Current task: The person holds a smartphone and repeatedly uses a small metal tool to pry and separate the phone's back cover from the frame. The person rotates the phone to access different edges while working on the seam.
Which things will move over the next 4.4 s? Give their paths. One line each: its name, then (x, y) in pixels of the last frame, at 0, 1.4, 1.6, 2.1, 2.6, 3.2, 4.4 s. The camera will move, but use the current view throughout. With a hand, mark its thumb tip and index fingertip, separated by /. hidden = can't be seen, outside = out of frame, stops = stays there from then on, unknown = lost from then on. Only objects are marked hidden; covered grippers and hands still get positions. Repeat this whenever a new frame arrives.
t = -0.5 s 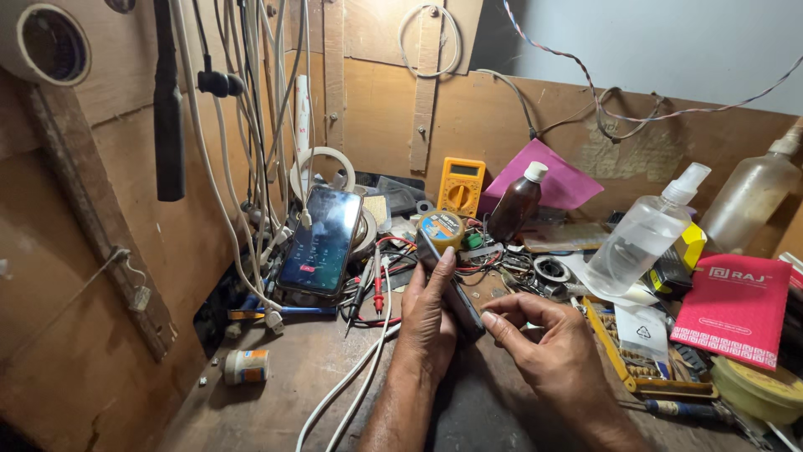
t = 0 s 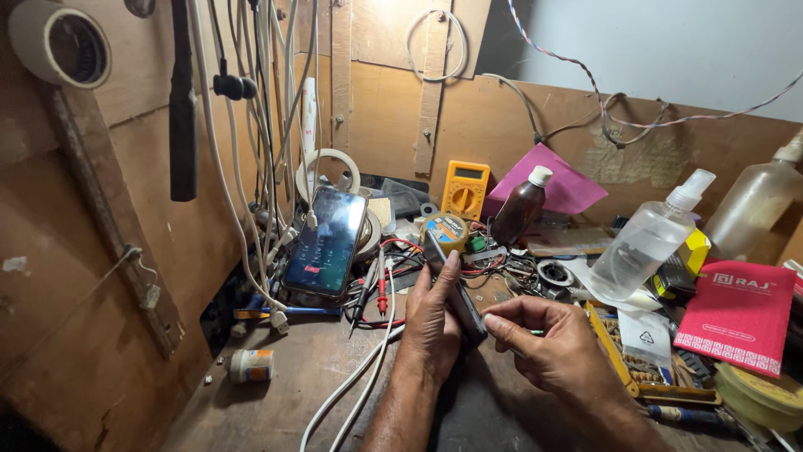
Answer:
dark grey smartphone: (458, 295) (460, 294) (456, 294) (461, 296) (475, 294) (482, 307) (503, 321)
small metal pry tool: (532, 331) (531, 338) (536, 339) (511, 335) (532, 312) (530, 333) hidden
left hand: (451, 257)/(455, 242) (457, 259)/(454, 245) (449, 259)/(451, 240) (463, 262)/(455, 245) (510, 278)/(448, 255) (479, 299)/(428, 267) (361, 266)/(333, 227)
right hand: (494, 322)/(486, 322) (494, 329)/(494, 324) (497, 326)/(498, 320) (481, 342)/(496, 327) (538, 322)/(539, 302) (538, 324)/(532, 294) (492, 348)/(525, 298)

